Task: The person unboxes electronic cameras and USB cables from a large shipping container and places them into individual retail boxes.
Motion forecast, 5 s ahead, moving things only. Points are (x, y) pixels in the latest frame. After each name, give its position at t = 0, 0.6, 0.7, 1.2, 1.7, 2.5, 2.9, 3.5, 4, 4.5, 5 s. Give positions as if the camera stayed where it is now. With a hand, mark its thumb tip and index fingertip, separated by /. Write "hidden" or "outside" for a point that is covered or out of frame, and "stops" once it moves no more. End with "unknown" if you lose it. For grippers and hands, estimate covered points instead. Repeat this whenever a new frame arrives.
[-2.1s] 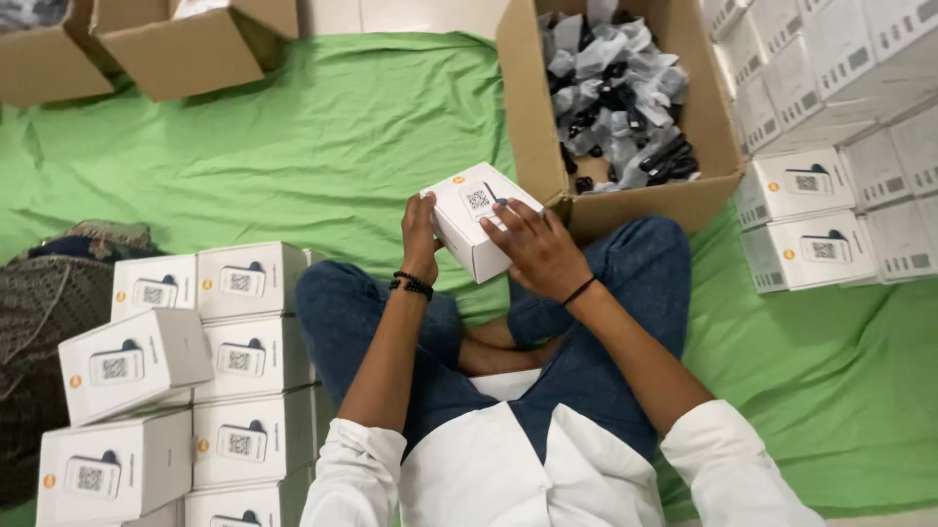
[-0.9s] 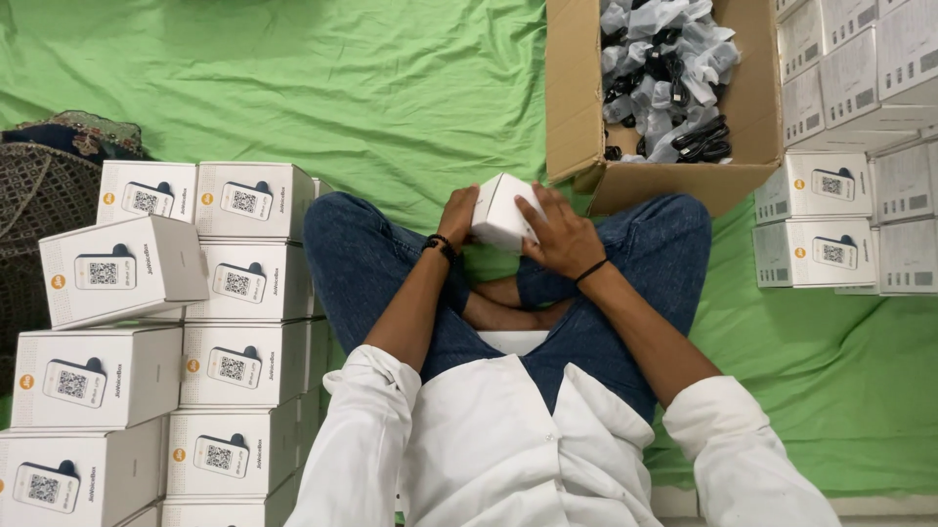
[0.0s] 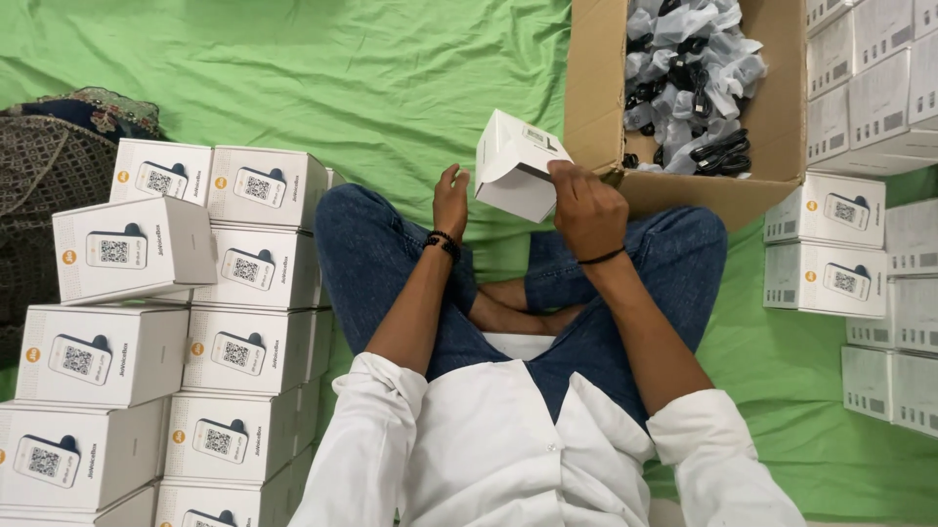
white retail box with QR picture: (520, 165) (511, 187) (505, 186) (499, 201) (503, 199) stops
white cardboard insert: hidden hidden hidden (501, 198) (489, 197) (497, 187) (475, 156) (434, 158) (416, 146) (423, 137) (423, 137)
left hand: (464, 171)/(457, 165) (514, 245)/(516, 234) (513, 232)/(516, 208) (501, 250)/(499, 231) (504, 250)/(494, 239) (483, 179)/(471, 172) (418, 168)/(415, 157) (397, 149)/(405, 151) (414, 177)/(382, 171) (631, 168)/(641, 126) (627, 180)/(635, 129)
right hand: (566, 181)/(556, 165) (535, 201)/(521, 181) (522, 214)/(510, 194) (545, 106)/(505, 49) (509, 215)/(502, 182) (507, 215)/(500, 171) (516, 187)/(530, 142) (479, 195)/(481, 152) (619, 136)/(625, 118) (620, 167)/(623, 152) (615, 159)/(604, 141)

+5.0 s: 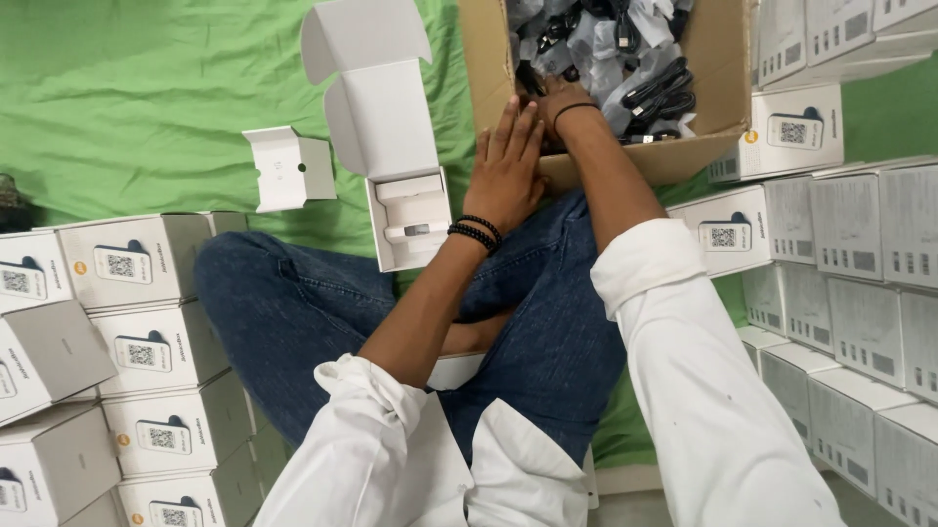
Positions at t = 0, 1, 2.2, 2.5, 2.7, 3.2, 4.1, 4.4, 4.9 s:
white retail box with QR picture: (407, 212) (423, 234) (394, 237) (394, 237) (394, 237) (394, 237) (394, 237) (394, 237) (413, 232)
small device in translucent plastic bag: hidden hidden hidden (578, 83) (593, 79) (443, 201) (364, 249) (385, 249) (417, 249)
left hand: (542, 179)/(539, 116) (378, 205)/(383, 196) (541, 157)/(539, 130) (544, 161)/(540, 131) (545, 160)/(545, 127) (435, 180)/(445, 169) (328, 238)/(304, 218) (394, 257)/(387, 223) (381, 244)/(384, 223)
right hand: (545, 122)/(530, 99) (425, 244)/(423, 229) (585, 84)/(579, 38) (592, 70)/(592, 63) (604, 71)/(608, 56) (492, 222)/(488, 225) (404, 272)/(402, 251) (404, 269)/(413, 218) (423, 252)/(428, 258)

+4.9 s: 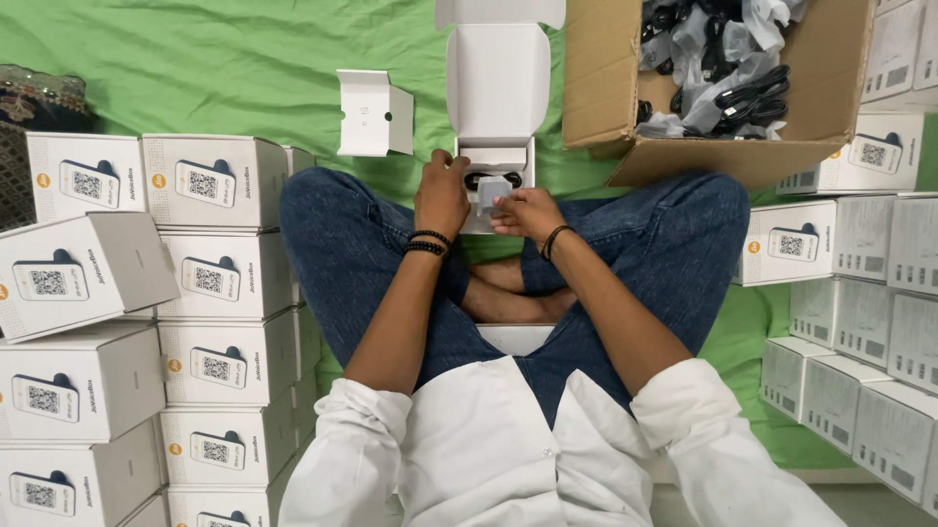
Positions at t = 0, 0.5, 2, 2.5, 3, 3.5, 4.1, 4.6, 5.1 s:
white retail box with QR picture: (495, 176) (496, 174) (497, 171) (494, 157) (494, 157) (494, 157) (496, 152) (489, 159) (490, 158)
white cardboard insert: (374, 114) (374, 114) (374, 114) (346, 124) (369, 86) (495, 149) stops
small device in translucent plastic bag: (494, 195) (491, 181) hidden hidden (496, 160) hidden hidden hidden hidden
left hand: (461, 184)/(468, 162) (460, 198)/(465, 171) (421, 159)/(401, 142) (394, 146)/(348, 159) (386, 138)/(354, 131) (460, 166)/(455, 152) (461, 175)/(456, 159) (463, 173)/(440, 146) (464, 169)/(449, 138)
right hand: (494, 200)/(496, 208) (492, 182)/(491, 193) (471, 167)/(469, 152) (376, 108)/(371, 68) (410, 112)/(412, 64) (523, 177)/(538, 150) (507, 198)/(531, 158) (505, 194)/(532, 156) (502, 194)/(523, 159)

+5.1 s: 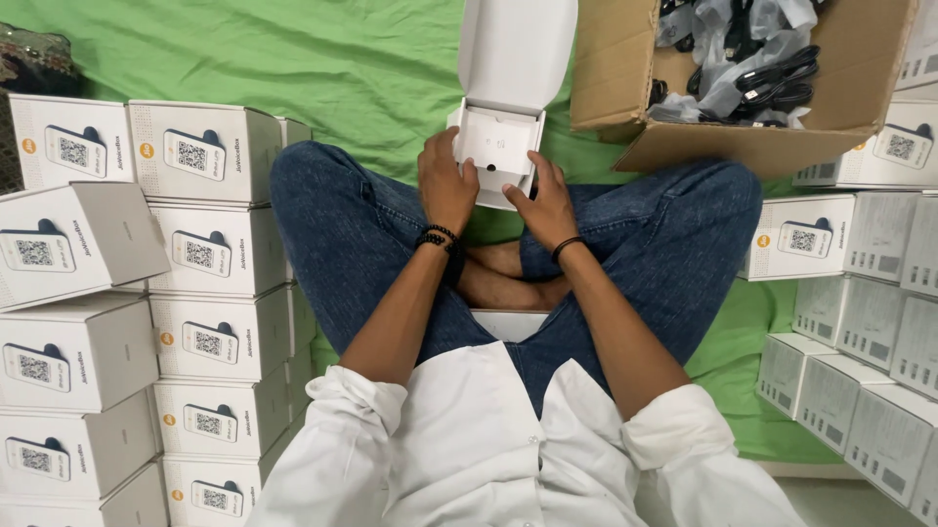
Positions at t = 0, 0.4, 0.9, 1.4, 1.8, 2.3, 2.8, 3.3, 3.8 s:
white cardboard insert: (495, 145) (494, 148) (500, 135) (513, 132) (508, 137) (502, 145) (515, 149) (518, 148) (524, 154)
left hand: (469, 161)/(454, 126) (454, 165)/(463, 100) (465, 168)/(468, 99) (480, 168)/(476, 86) (484, 173)/(474, 91) (470, 167)/(466, 103) (499, 181)/(508, 120) (497, 180)/(508, 123) (517, 183)/(538, 132)
right hand: (507, 189)/(531, 152) (510, 183)/(536, 150) (521, 173)/(543, 139) (533, 162)/(552, 134) (532, 166)/(549, 137) (519, 183)/(535, 149) (522, 190)/(550, 138) (525, 193)/(552, 143) (531, 196)/(552, 147)

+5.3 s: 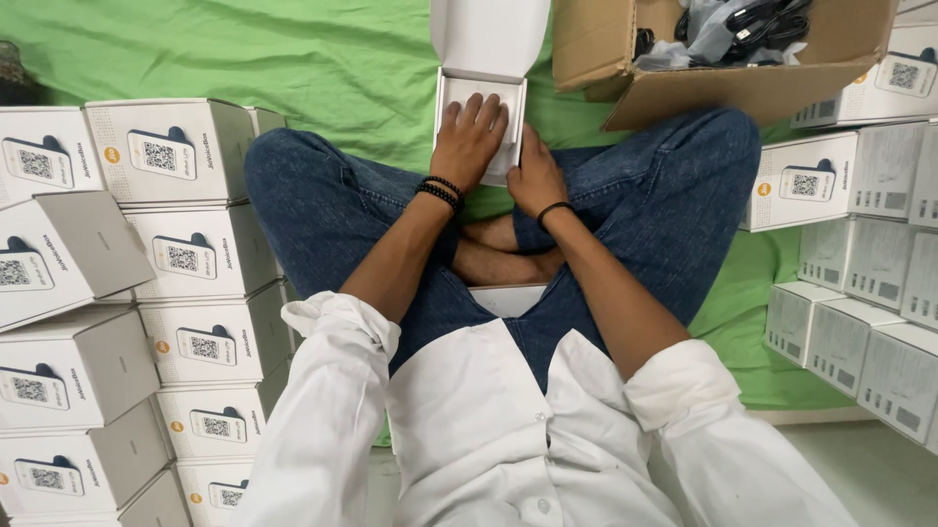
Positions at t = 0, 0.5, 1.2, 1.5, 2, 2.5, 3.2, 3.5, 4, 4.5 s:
white retail box with QR picture: (479, 124) (481, 116) (477, 137) (471, 124) (488, 86) (489, 83) (487, 85) (488, 86) (402, 56) (51, 129)
left hand: (492, 134)/(504, 99) (470, 48)/outside (427, 83)/(424, 86) (445, 107)/(421, 103) (412, 77)/(432, 94) (410, 73)/(421, 55) (474, 123)/(438, 51) (472, 133)/(439, 52) (404, 127)/(371, 58) (86, 206)/outside
right hand: (515, 168)/(527, 120) (526, 78)/(546, 47) (519, 97)/(518, 95) (492, 126)/(518, 99) (554, 71)/(532, 68) (557, 64)/(544, 43) (491, 131)/(503, 57) (486, 130)/(503, 62) (432, 111)/(477, 16) (27, 103)/(57, 69)

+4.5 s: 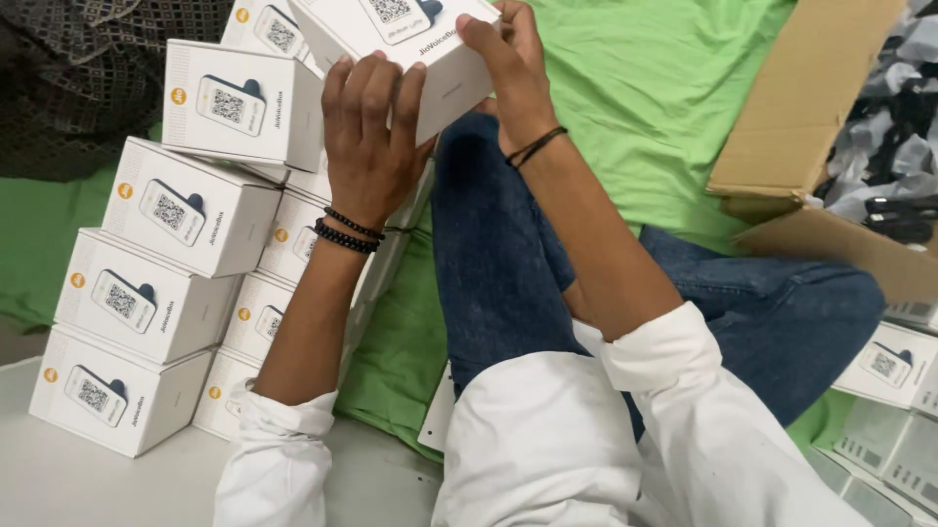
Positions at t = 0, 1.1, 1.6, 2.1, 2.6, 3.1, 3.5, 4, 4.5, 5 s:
white retail box with QR picture: (403, 44) (294, 27) stops
white retail box with QR picture: (887, 365) (887, 365) (887, 365) (866, 377) outside (895, 239) (716, 197) (706, 250) (748, 192) (700, 179)
left hand: (436, 115)/(414, 64) (408, 95)/(394, 49) (862, 318)/(919, 290) (849, 371)/(856, 330) outside (902, 211)/(890, 209) (690, 175)/(697, 171) (691, 220)/(716, 201) (708, 198)/(693, 170) (659, 149)/(631, 132)
right hand: (472, 27)/(480, 12) (530, 66)/(527, 47) outside (854, 413)/(849, 417) outside/(932, 448) (869, 320)/outside (740, 277)/(776, 224) (793, 259)/(768, 221) (803, 251)/(785, 221) (764, 256)/(754, 229)

